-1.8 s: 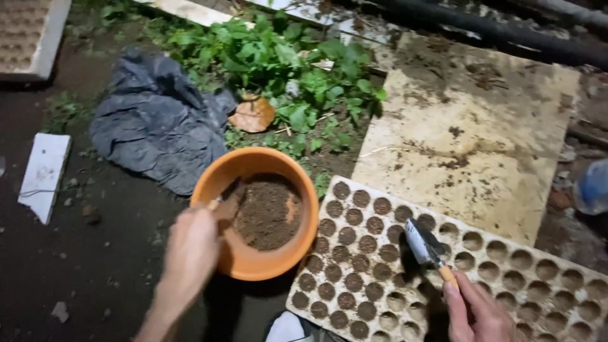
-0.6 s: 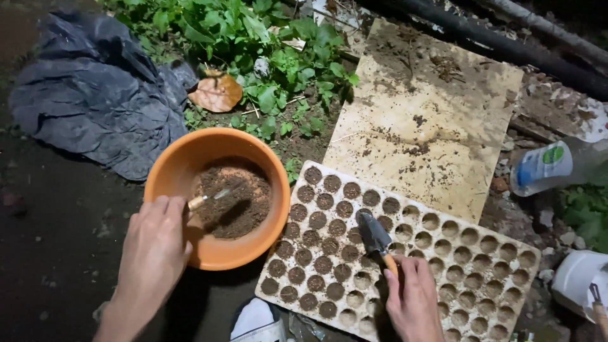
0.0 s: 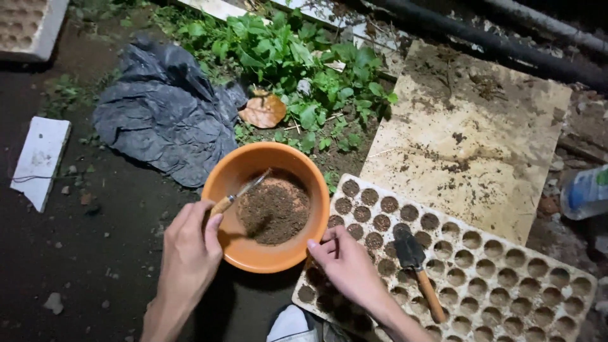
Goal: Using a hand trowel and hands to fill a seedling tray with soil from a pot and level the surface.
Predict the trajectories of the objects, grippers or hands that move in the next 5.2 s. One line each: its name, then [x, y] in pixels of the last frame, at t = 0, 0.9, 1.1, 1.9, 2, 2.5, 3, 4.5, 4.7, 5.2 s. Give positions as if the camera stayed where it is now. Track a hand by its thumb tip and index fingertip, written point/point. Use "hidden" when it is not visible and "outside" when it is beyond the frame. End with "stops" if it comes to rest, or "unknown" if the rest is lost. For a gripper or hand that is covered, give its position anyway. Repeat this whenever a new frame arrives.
orange plastic pot: [266, 207] [426, 283] [454, 296] [494, 292] [497, 292] [505, 279] [519, 258] [604, 254] [558, 249] [550, 247]
narrow trowel with wooden handle: [232, 198] [470, 246] [491, 270] [457, 267] [458, 276] [476, 310] [512, 313] [514, 150] [568, 209] [598, 267]
left hand: [213, 218]/[217, 209] [417, 260]/[442, 255] [445, 273]/[467, 275] [430, 278]/[441, 260] [436, 286]/[441, 271] [458, 325]/[453, 313] [467, 332]/[483, 323] [493, 161]/[489, 163] [514, 220]/[538, 212] [538, 257]/[565, 254]

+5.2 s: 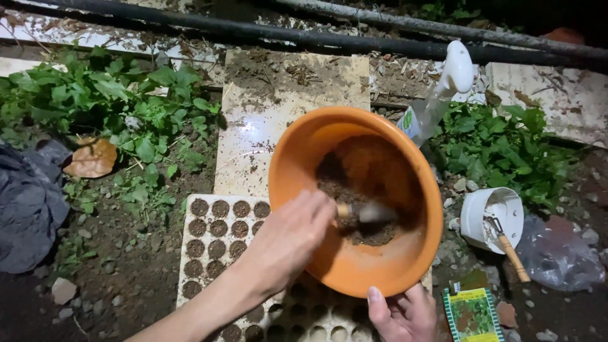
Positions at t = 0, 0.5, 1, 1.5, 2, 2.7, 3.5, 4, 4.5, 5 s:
orange plastic pot: [355, 201] [356, 205] [359, 198] [360, 190] [350, 185] [350, 175] [419, 196] [403, 194] [364, 197] [366, 195]
narrow trowel with wooden handle: [350, 211] [340, 198] [309, 191] [326, 221] [337, 233] [345, 220] [268, 156] [261, 139] [356, 203] [348, 209]
left hand: [308, 221]/[324, 210] [301, 213]/[318, 202] [293, 209]/[299, 198] [292, 245]/[311, 236] [308, 268]/[319, 253] [332, 227]/[336, 233] [260, 168]/[262, 180] [248, 162]/[248, 155] [315, 225]/[336, 204] [308, 220]/[327, 215]
right hand: [373, 293]/[382, 292] [370, 297]/[382, 294] [371, 293]/[379, 276] [371, 284]/[383, 280] [359, 274]/[371, 275] [366, 250]/[367, 233] [436, 259]/[446, 241] [420, 262]/[426, 241] [379, 288]/[389, 278] [377, 286]/[393, 284]

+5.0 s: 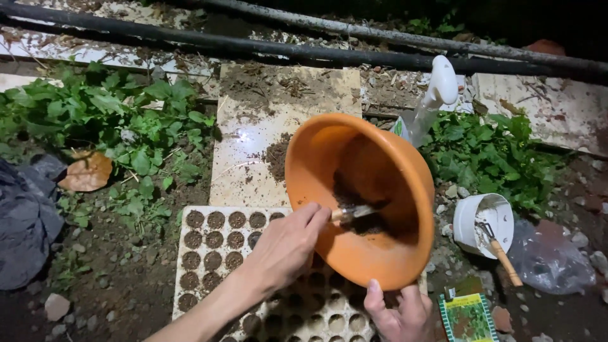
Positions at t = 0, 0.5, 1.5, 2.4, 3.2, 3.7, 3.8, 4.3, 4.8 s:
orange plastic pot: [359, 201] [349, 215] [345, 202] [405, 195] [373, 194] [361, 195] [354, 199] [350, 205] [354, 205]
narrow trowel with wooden handle: [342, 215] [309, 202] [332, 252] [266, 158] [333, 194] [327, 195] [331, 204] [303, 200] [327, 235]
left hand: [303, 227]/[321, 222] [291, 202]/[283, 205] [324, 263]/[314, 262] [265, 161]/[269, 170] [303, 200]/[321, 194] [290, 205]/[312, 194] [289, 207]/[319, 197] [288, 211]/[288, 203] [298, 242]/[303, 246]
right hand: [371, 291]/[387, 289] [373, 297]/[381, 288] [359, 279]/[363, 259] [420, 256]/[421, 240] [399, 268]/[401, 249] [382, 280]/[387, 275] [379, 284]/[386, 279] [372, 289]/[376, 279] [374, 288]/[381, 285]

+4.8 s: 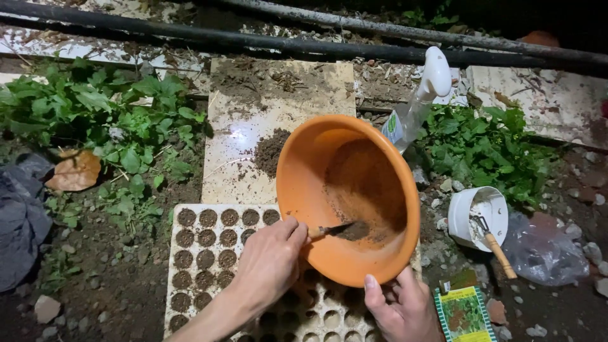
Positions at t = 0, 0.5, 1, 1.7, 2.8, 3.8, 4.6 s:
orange plastic pot: [348, 200] [350, 197] [355, 189] [405, 197] [341, 211] [336, 207] [342, 201]
narrow trowel with wooden handle: [321, 231] [338, 243] [350, 245] [258, 149] [339, 215] [304, 216] [330, 241]
left hand: [291, 239]/[296, 243] [323, 257]/[316, 259] [334, 253]/[329, 269] [256, 157]/[260, 158] [290, 219]/[320, 208] [289, 230]/[287, 226] [308, 266]/[306, 260]
right hand: [369, 284]/[376, 281] [370, 283]/[378, 279] [369, 269]/[374, 251] [422, 263]/[430, 246] [374, 291]/[377, 268] [354, 295]/[359, 275] [361, 287]/[370, 277]

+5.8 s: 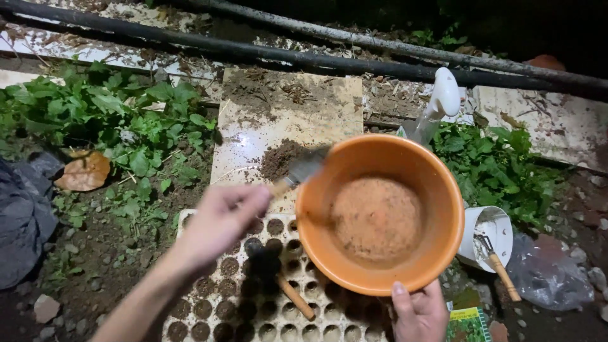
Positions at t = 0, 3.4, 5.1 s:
orange plastic pot: [379, 215] [91, 260] [91, 260]
narrow trowel with wooden handle: [286, 183] outside [99, 266]
left hand: [270, 199]/[281, 211] outside unknown
right hand: [395, 286]/[406, 266] outside [501, 276]/[524, 276]

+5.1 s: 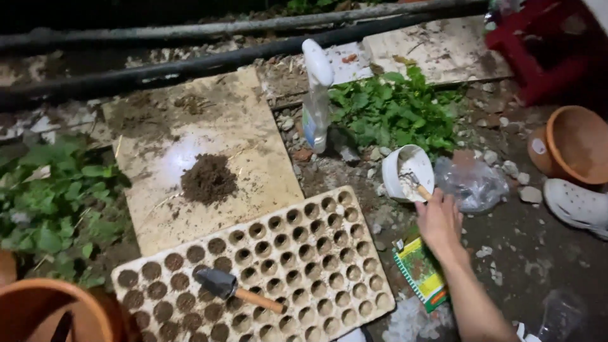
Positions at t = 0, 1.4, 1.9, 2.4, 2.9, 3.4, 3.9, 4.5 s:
wide trowel with wooden handle: [237, 292] [246, 279] [242, 193] [232, 184] [240, 186] [244, 187] [248, 187] [223, 186]
small hand rake with wooden handle: [422, 190] [87, 272] [158, 200] [172, 199] [158, 190] [177, 190] [165, 195] [159, 199]
right hand: [417, 204]/[435, 197] [248, 289]/[246, 277] [243, 209]/[242, 210] [231, 197]/[232, 190] [240, 200]/[240, 200] [241, 204]/[245, 202] [241, 206]/[248, 202] [221, 192]/[221, 200]

